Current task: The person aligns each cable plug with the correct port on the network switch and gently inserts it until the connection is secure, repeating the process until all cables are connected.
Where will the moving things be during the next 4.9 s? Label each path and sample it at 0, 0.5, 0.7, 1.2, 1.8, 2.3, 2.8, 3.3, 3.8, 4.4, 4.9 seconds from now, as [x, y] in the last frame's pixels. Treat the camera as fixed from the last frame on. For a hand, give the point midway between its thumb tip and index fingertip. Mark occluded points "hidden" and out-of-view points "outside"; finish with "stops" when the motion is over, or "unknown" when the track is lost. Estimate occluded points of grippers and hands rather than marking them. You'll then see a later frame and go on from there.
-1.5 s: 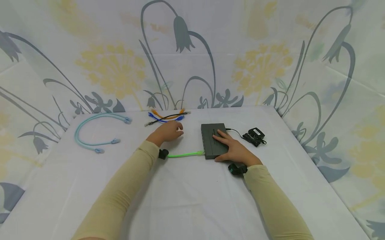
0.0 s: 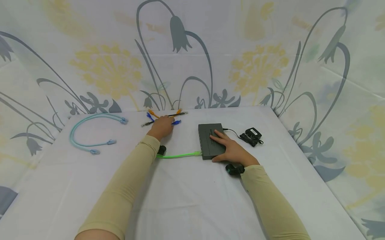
dark blue ethernet cable: [164, 124] [163, 125] [162, 124] [160, 125] [164, 127] [158, 137] [159, 138] [161, 141] [160, 142] [163, 145] [165, 147]
left hand: [176, 123] [175, 126] [173, 126] [174, 124] [173, 124] [175, 127] [176, 129] [177, 135] [178, 136] [181, 138] [183, 141]

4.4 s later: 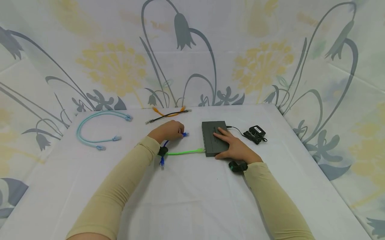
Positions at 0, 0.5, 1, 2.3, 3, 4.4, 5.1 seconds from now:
dark blue ethernet cable: [167, 142] [169, 144] [172, 148] [178, 153] [180, 154] stops
left hand: [185, 136] [187, 138] [191, 141] [199, 147] stops

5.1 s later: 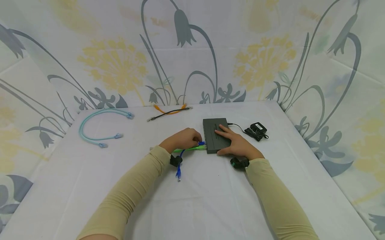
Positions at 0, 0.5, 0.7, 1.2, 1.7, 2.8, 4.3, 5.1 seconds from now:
left hand: [202, 143] [203, 143] [203, 143] [203, 143] [202, 143] [190, 129] [178, 117] [178, 114]

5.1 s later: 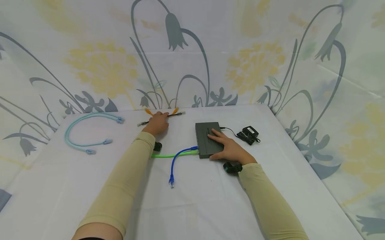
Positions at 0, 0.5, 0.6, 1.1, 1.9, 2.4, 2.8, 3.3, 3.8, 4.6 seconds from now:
black ethernet cable: [161, 118] [163, 122] [163, 122] [164, 126] [166, 129] [165, 128] [164, 128] [164, 131] [164, 137] [166, 143]
left hand: [170, 118] [170, 121] [170, 121] [175, 125] [187, 127] [186, 125] [186, 124] [185, 128] [186, 134] [190, 142]

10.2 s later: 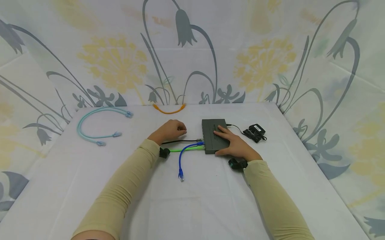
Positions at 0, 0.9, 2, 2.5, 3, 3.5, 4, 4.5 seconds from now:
orange ethernet cable: [170, 113] [170, 113] [170, 113] [170, 113] [167, 120] [167, 120] stops
left hand: [188, 132] [178, 124] [176, 115] [175, 114] [173, 115] [179, 117] stops

